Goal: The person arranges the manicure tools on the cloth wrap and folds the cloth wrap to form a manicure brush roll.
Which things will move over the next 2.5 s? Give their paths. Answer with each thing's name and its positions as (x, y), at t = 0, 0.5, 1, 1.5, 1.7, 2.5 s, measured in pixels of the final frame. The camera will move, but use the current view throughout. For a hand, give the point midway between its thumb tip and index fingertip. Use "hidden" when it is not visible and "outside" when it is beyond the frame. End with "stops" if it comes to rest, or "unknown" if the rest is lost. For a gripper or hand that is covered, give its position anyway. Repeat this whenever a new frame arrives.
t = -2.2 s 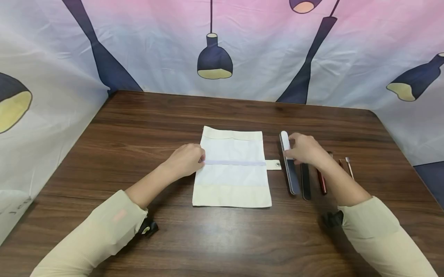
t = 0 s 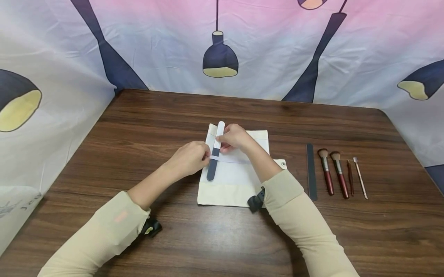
left hand: (202, 159) (202, 160) (201, 161) (202, 161) (202, 162) (213, 160)
right hand: (213, 139) (214, 149) (229, 142) (305, 156) (306, 166) (304, 166)

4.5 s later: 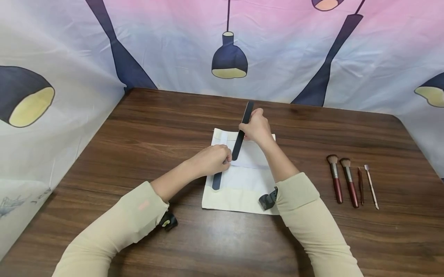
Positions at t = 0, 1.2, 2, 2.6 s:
black nail file: (243, 131) (240, 143) (238, 154) hidden
right hand: (241, 120) (238, 132) (236, 146) unknown

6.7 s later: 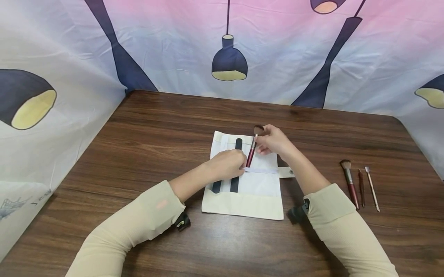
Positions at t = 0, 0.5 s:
red-handled makeup brush: (253, 146) (250, 157)
right hand: (252, 134) (247, 143)

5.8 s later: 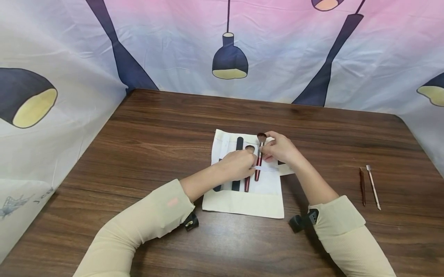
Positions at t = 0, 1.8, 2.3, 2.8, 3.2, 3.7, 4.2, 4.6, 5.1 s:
red-handled makeup brush: (259, 157) (258, 170) stops
thin red cuticle tool: (362, 186) (362, 186) (360, 181) (358, 177) (327, 155) (290, 144) (275, 151) (271, 154) (267, 164)
left hand: (246, 170) (248, 171) (247, 170) (249, 170) (250, 170) (255, 173) stops

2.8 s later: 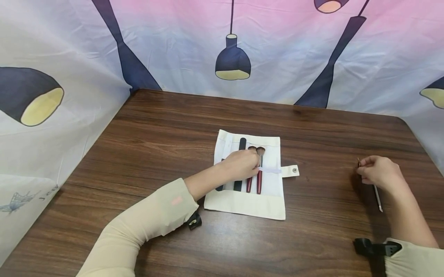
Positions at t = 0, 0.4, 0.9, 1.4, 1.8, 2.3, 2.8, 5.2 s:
thin red cuticle tool: (360, 178) (329, 156) (293, 145) (277, 152) (273, 155) (269, 165) (267, 173) (267, 175)
silver cuticle pusher: (377, 193) (377, 193) (377, 193) (377, 193) (377, 193) (377, 193) (377, 193) (356, 167)
right hand: (354, 167) (331, 145) (296, 138) (278, 143) (272, 146) (268, 154) (266, 162) (348, 154)

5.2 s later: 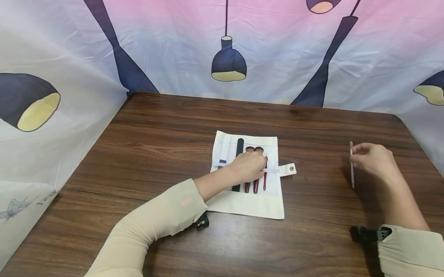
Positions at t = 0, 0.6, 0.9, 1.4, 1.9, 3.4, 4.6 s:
silver cuticle pusher: (352, 165) (304, 133) (288, 140) (278, 151) (275, 163) (273, 173) (273, 173)
left hand: (255, 172) (259, 172) (260, 171) (261, 173) (262, 173) (249, 147) unknown
right hand: (344, 152) (301, 130) (286, 134) (276, 144) (271, 155) (289, 153) unknown

